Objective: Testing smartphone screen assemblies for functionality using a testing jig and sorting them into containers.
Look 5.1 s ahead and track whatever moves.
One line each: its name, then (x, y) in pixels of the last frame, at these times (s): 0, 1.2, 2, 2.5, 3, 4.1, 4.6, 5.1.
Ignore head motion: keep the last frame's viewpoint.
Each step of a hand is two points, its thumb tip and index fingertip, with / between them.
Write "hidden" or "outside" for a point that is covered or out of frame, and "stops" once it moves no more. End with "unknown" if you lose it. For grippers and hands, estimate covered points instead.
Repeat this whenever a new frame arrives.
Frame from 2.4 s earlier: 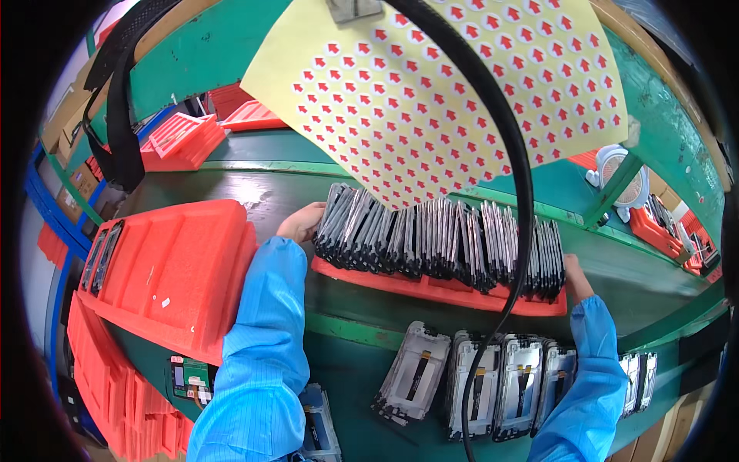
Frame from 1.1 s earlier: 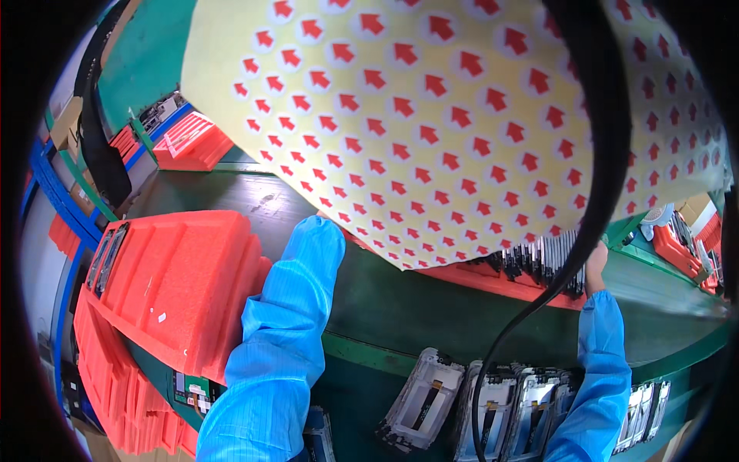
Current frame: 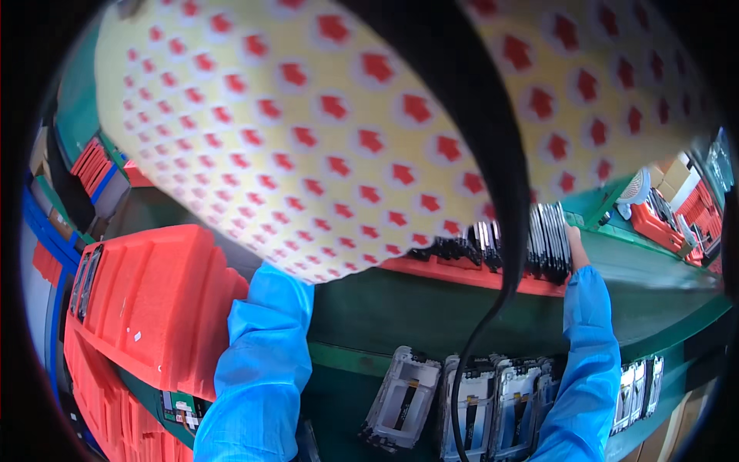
red foam tray filled with upright screens: (468, 256) (443, 245) (447, 232) (419, 245) (432, 258) (471, 279) (459, 255) (442, 249)
left hand: (345, 188)/(357, 193) (324, 214)/(339, 215) (330, 178)/(344, 177) (324, 187)/(340, 189) (353, 189)/(364, 192) (349, 171)/(348, 163) (443, 265)/(444, 207) (438, 286)/(457, 236)
right hand: (562, 220)/(556, 233) (532, 263)/(527, 268) (508, 274)/(505, 267) (487, 240)/(500, 239) (467, 167)/(477, 172) (475, 171)/(481, 187) (540, 159)/(551, 165) (536, 240)/(535, 249)

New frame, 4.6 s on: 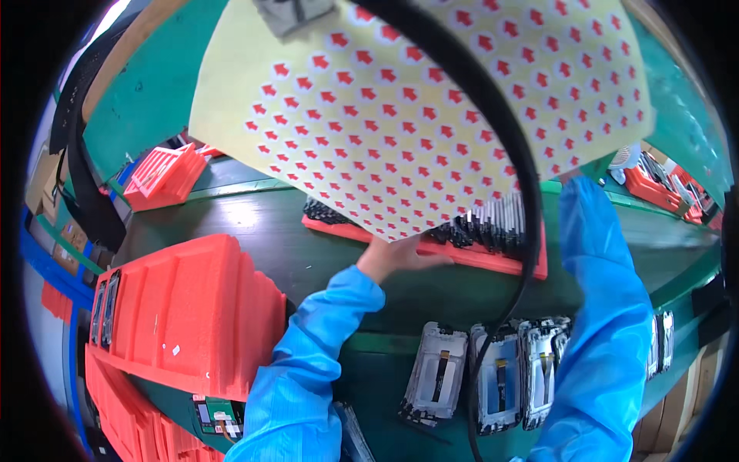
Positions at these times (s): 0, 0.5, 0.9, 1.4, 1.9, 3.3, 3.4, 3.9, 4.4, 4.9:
red foam tray filled with upright screens: (445, 237) (429, 234) (429, 226) (448, 220) (433, 206) (376, 239) stops
smartphone screen assembly: (352, 433) (352, 433) (352, 433) (352, 433) (352, 433) (352, 433) (352, 433) (352, 433) (352, 433) (307, 456)
left hand: (432, 248)/(423, 195) (430, 268)/(440, 219) (429, 256)/(434, 210) (447, 227)/(446, 188) (437, 230)/(436, 190) (403, 321)/(386, 294) (388, 389)/(370, 366) outside outside outside
right hand: (505, 135)/(516, 138) (514, 210)/(514, 218) (514, 182)/(513, 189) (511, 170)/(514, 174) (493, 220)/(492, 214) (511, 374)/(517, 361) (497, 429)/(502, 418) (440, 457)/(450, 449) (424, 440)/(454, 425) (336, 447)/(367, 423)

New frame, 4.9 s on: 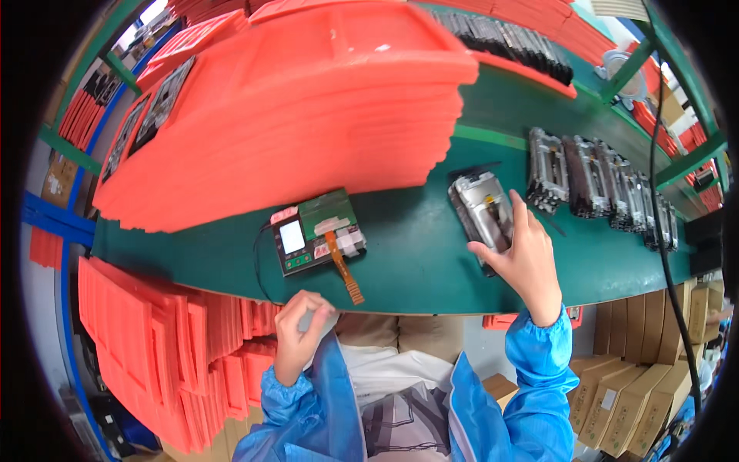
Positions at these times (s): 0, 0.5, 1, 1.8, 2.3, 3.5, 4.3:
smartphone screen assembly: (487, 214) (518, 201) (426, 297) (392, 297) (390, 297) (389, 297) (394, 292)
left hand: (329, 309)/(327, 310) (344, 286)/(336, 271) (363, 291)/(357, 269) (368, 293)/(360, 276) (367, 297)/(358, 279) (369, 297)/(364, 290) (333, 345)/(343, 336)
right hand: (486, 229)/(522, 189) (497, 231)/(537, 188) (432, 295)/(432, 286) (385, 306)/(388, 306) (384, 307)/(387, 306) (381, 303)/(384, 301) (405, 273)/(396, 276)

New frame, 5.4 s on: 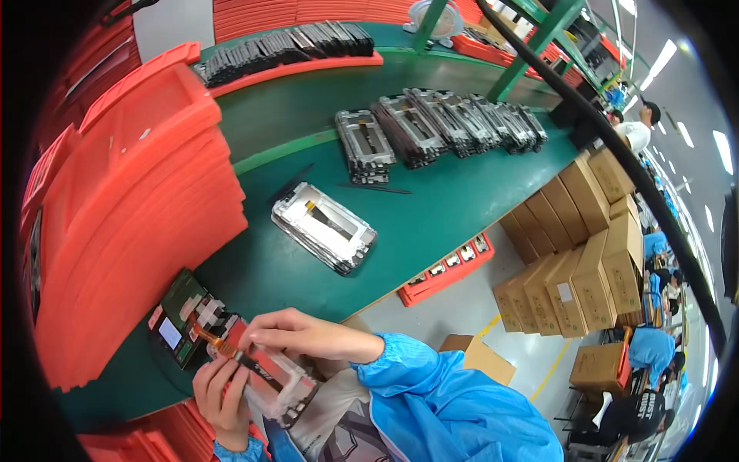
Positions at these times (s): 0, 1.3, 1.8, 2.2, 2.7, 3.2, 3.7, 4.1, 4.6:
smartphone screen assembly: (263, 370) (241, 314) (245, 316) (248, 319) (245, 321) (249, 306) (247, 307) (274, 340) (268, 375)
orange tester flex cable: (215, 341) (200, 316) (200, 318) (200, 319) (199, 319) (205, 317) (203, 319) (218, 331) (216, 332)
left hand: (243, 377)/(238, 366) (215, 334)/(224, 321) (216, 335)/(227, 323) (218, 337)/(229, 326) (214, 338)/(226, 328) (198, 366)/(188, 355) (200, 374)/(178, 359) (192, 371)/(178, 361) (239, 362)/(233, 355)
right hand: (254, 339)/(250, 350) (266, 350)/(250, 295) (269, 366)/(250, 296) (267, 363)/(251, 296) (274, 338)/(263, 322) (275, 331)/(263, 325) (272, 331)/(265, 325) (273, 336)/(259, 325) (280, 355)/(261, 341)

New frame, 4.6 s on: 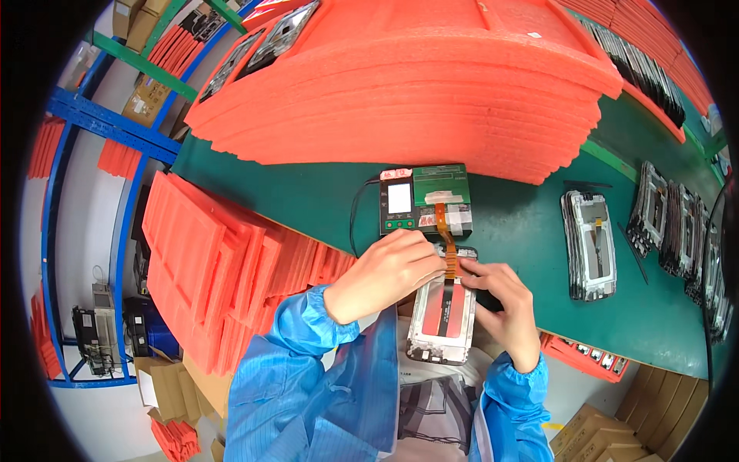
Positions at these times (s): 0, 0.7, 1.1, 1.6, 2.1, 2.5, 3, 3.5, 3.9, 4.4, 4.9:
smartphone screen assembly: (443, 306) (442, 319) (409, 225) outside (351, 13) (343, 18) (338, 22) stops
smartphone screen assembly: (592, 243) (592, 243) (592, 243) (592, 243) (592, 243) (592, 243) (592, 243) (592, 240) (594, 250) (499, 284) (478, 285)
orange tester flex cable: (447, 239) (447, 243) (443, 256) (443, 256) (443, 256) (443, 256) (443, 256) (443, 256) (443, 256) (444, 236) (447, 238)
left hand: (435, 275)/(438, 267) (428, 276)/(432, 256) (384, 253)/(374, 221) outside (334, 8)/(328, 6) (323, 10)/(314, 5) (299, 29)/(302, 19) (214, 69)/(222, 58) (417, 269)/(419, 251) (459, 275)/(463, 255) (461, 279)/(461, 261)
right hand: (470, 302)/(471, 280) (469, 309)/(470, 289) (466, 298)/(468, 280) (472, 285)/(474, 275) (471, 286)/(473, 276) (472, 287)/(474, 277) (573, 263)/(585, 252) (602, 244)/(617, 227) (613, 251)/(615, 219) (505, 287)/(501, 292) (475, 288)/(475, 298)

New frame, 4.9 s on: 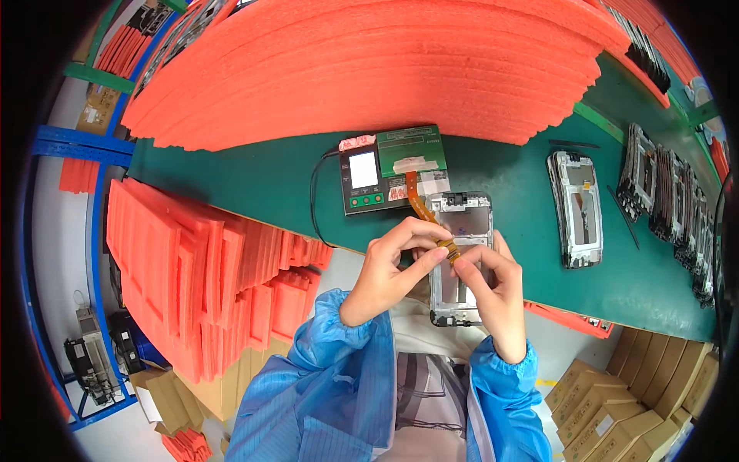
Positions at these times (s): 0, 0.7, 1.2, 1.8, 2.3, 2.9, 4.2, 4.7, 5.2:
smartphone screen assembly: (462, 259) (459, 259) (450, 266) (404, 201) (409, 207) (409, 205) (432, 221) (411, 227) (410, 234)
left hand: (442, 254)/(440, 234) (403, 240)/(395, 218) (386, 246)/(386, 224) (368, 211)/(380, 196) (368, 211)/(386, 201) (367, 207)/(386, 197) (387, 220)/(407, 216) (369, 223)/(377, 232) (305, 406)/(311, 400)
right hand: (459, 263)/(459, 274) (451, 270)/(459, 259) (456, 267)/(458, 248) (500, 390)/(498, 383) (484, 376)/(484, 370) (476, 387)/(476, 383) (449, 233)/(453, 203) (423, 276)/(422, 223) (419, 303)/(423, 210)

